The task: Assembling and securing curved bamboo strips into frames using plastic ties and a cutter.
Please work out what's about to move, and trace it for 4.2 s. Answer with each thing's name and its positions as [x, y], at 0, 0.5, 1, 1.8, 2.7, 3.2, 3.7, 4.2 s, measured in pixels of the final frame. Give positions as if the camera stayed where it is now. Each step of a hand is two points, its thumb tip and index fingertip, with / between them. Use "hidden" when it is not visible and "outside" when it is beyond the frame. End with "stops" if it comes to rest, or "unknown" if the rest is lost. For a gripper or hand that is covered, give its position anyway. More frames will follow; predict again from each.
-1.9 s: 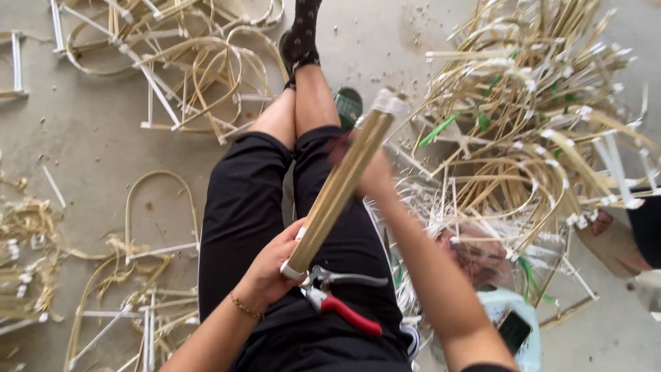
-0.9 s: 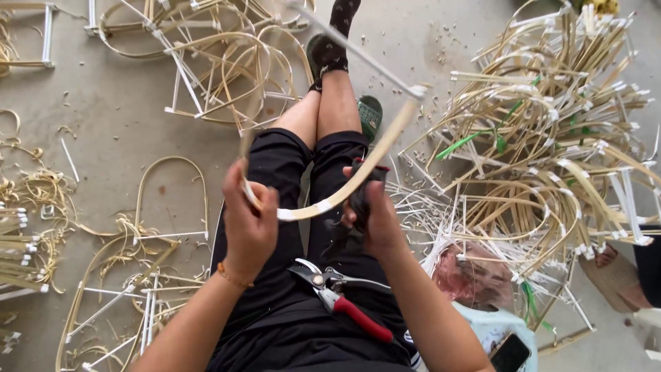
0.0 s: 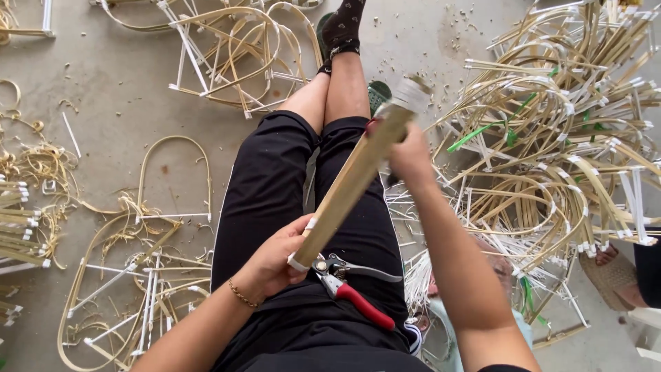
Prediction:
U-shaped bamboo frame with white crossbars: [356, 178] [355, 187] [362, 184] [357, 198] [320, 246] [316, 255] [315, 215] [348, 163]
dark grey and red cloth: [384, 145] [339, 203] [376, 145] [333, 196] [330, 203] [341, 215] [427, 236] [437, 245]
left hand: [313, 241]/[326, 216] [312, 241]/[324, 225] [315, 240]/[330, 230] [320, 230]/[331, 215] [322, 229]/[334, 209] [331, 230]/[337, 223] [329, 217]/[337, 213] [279, 210]/[273, 188]
right hand: [356, 149]/[365, 145] [322, 191]/[341, 168] [349, 153]/[360, 153] [323, 198]/[328, 193] [321, 203]/[323, 197] [330, 212]/[330, 203] [415, 229]/[428, 209] [403, 188]/[392, 176]

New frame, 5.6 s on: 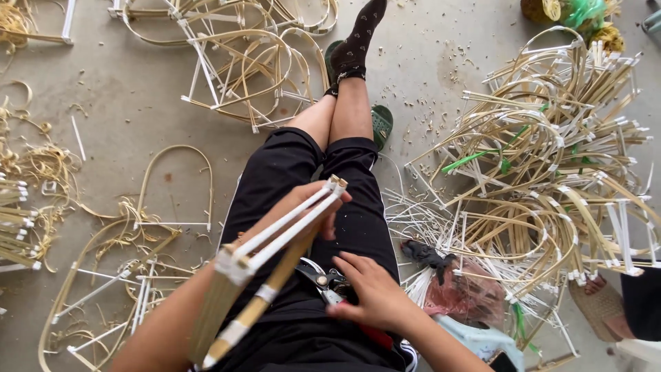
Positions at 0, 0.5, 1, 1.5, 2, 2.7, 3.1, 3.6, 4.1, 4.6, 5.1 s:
U-shaped bamboo frame with white crossbars: [263, 274] [272, 304] [281, 316] [294, 321] [298, 323] [285, 306] [284, 296] [278, 304] [230, 34] hidden hidden
red-handled pruning shears: [336, 291] [376, 296] [383, 274] [372, 280] [365, 280] [354, 264] [357, 264] [356, 249] [337, 279] [337, 302] [337, 302]
left hand: [337, 201]/[347, 201] [317, 209]/[332, 191] [329, 228]/[341, 209] [331, 242]/[342, 239] [331, 246]/[341, 243] [320, 238]/[331, 234] [321, 235]/[328, 237] [323, 236]/[333, 236] [197, 57]/[190, 48] [351, 39]/[354, 41] [334, 47]/[338, 49]
right hand: [331, 302]/[334, 260] [389, 329]/[387, 271] [381, 321]/[370, 279] [375, 329]/[369, 261] [366, 313]/[362, 265] [359, 294]/[358, 262] [360, 294]/[352, 265] [359, 275]/[355, 258] [358, 303]/[350, 256] [425, 196]/[423, 192] [466, 189]/[492, 188]

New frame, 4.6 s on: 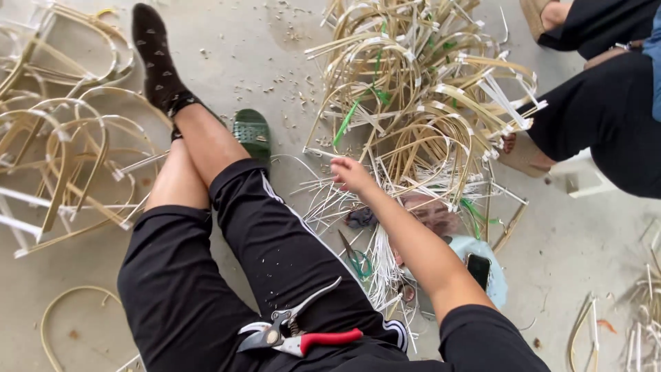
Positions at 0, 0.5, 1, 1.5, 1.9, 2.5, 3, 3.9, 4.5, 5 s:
U-shaped bamboo frame with white crossbars: [341, 129] [341, 129] [311, 146] [283, 287] [225, 277] [246, 275] [232, 323] outside outside outside
red-handled pruning shears: [294, 331] [294, 331] [294, 331] [294, 331] [294, 331] [294, 331] [294, 331] [303, 333] [337, 311] [325, 325]
left hand: [135, 67]/[145, 64] [152, 56]/[161, 56] [164, 122]/[172, 126] [237, 283]/[237, 271] [156, 302]/[159, 271] [200, 332]/[207, 315] [119, 323]/[117, 302] [64, 363]/[60, 330] outside/[243, 352] outside/[245, 348]
right hand: [332, 168]/[330, 163] [371, 129]/[392, 114] [336, 139]/[334, 140] outside [284, 366]/[268, 334] [303, 322]/[288, 285] [290, 352]/[273, 311] [330, 366]/[308, 310] [340, 371]/[328, 348] outside/[328, 362]

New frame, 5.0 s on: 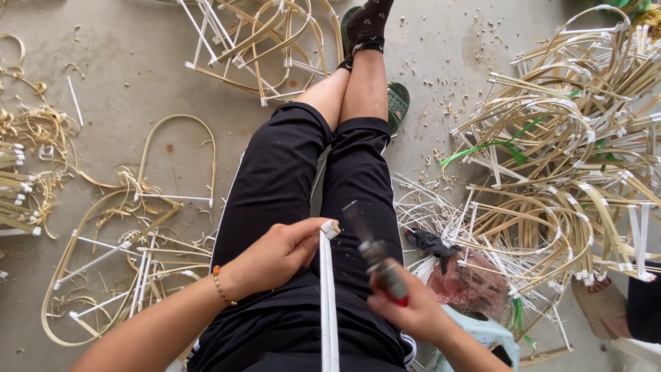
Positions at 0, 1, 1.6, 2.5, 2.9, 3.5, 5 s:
U-shaped bamboo frame with white crossbars: [313, 315] [304, 322] [215, 175] [257, 15] [257, 15] hidden hidden
U-shaped bamboo frame with white crossbars: hidden hidden hidden hidden [393, 157] [334, 214] [252, 282]
red-handled pruning shears: [380, 263] [367, 264] [340, 267] [349, 268] stops
left hand: [321, 239]/[338, 224] [326, 235]/[332, 243] [220, 111]/[237, 122] [300, 159]/[290, 134] [297, 132]/[301, 130] [291, 196]/[296, 176] [269, 165]/[284, 165]
right hand: [373, 301]/[375, 286] [366, 299]/[362, 246] [357, 293]/[351, 248] [535, 169]/[563, 166] [386, 216]/[383, 208] [394, 210]/[396, 186] [365, 303]/[373, 245]

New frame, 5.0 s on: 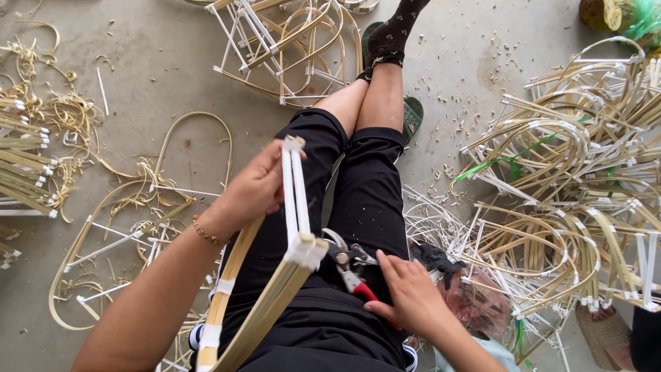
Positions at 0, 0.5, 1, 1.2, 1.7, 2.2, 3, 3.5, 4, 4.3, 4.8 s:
U-shaped bamboo frame with white crossbars: [263, 271] [269, 303] [303, 304] [304, 308] [292, 316] [311, 326] [292, 241] [282, 249] [295, 313] [280, 306] [283, 299]
red-handled pruning shears: [356, 274] [391, 251] [416, 237] [386, 264] [382, 267] [376, 271] [391, 225] [379, 201] [428, 191] [393, 251] [368, 274]
left hand: [290, 160]/[303, 162] [320, 203]/[331, 207] [331, 217]/[338, 225] [335, 225]/[343, 232] [332, 222]/[346, 217] [337, 234]/[346, 234] [294, 158]/[297, 144] [291, 183]/[336, 208] [338, 228]/[340, 236] [331, 216]/[336, 226] [331, 220]/[345, 219]
right hand: [367, 307]/[379, 251] [400, 274]/[404, 247] [392, 280]/[395, 252] [382, 292]/[384, 271] [381, 310]/[377, 255] [375, 315]/[373, 252] [371, 261]/[367, 231] [357, 243]/[355, 208] [392, 236]/[398, 187] [380, 287]/[383, 252] [369, 307]/[365, 266]

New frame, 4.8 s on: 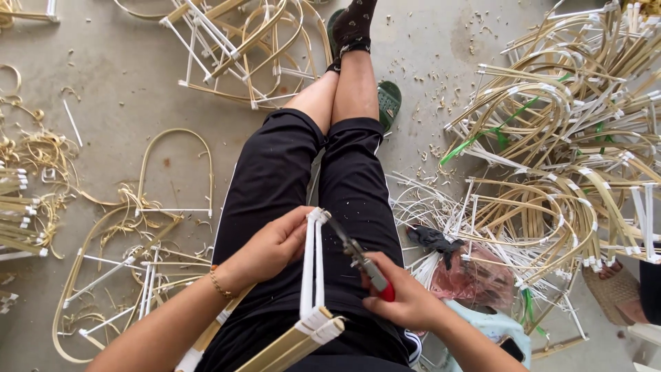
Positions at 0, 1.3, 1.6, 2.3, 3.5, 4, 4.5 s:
U-shaped bamboo frame with white crossbars: [277, 310] [290, 315] [247, 122] [289, 47] hidden hidden hidden
U-shaped bamboo frame with white crossbars: hidden hidden hidden [512, 241] [347, 172] [327, 182] [342, 178]
red-handled pruning shears: [366, 267] [366, 248] [332, 278] [339, 279] stops
dark grey and red cloth: [435, 242] [435, 242] [435, 242] [435, 242] [435, 242] [416, 235] [409, 217]
left hand: [313, 223]/[329, 219] [326, 237]/[339, 233] [218, 91]/[227, 96] [283, 172]/[271, 153] [304, 212]/[309, 191] [317, 240]/[325, 224] [320, 239]/[331, 222]
right hand: [367, 303]/[358, 261] [368, 277]/[367, 253] [358, 305]/[353, 256] [512, 232]/[519, 244] [342, 287]/[343, 265] [426, 243]/[426, 230] [416, 219]/[412, 209]

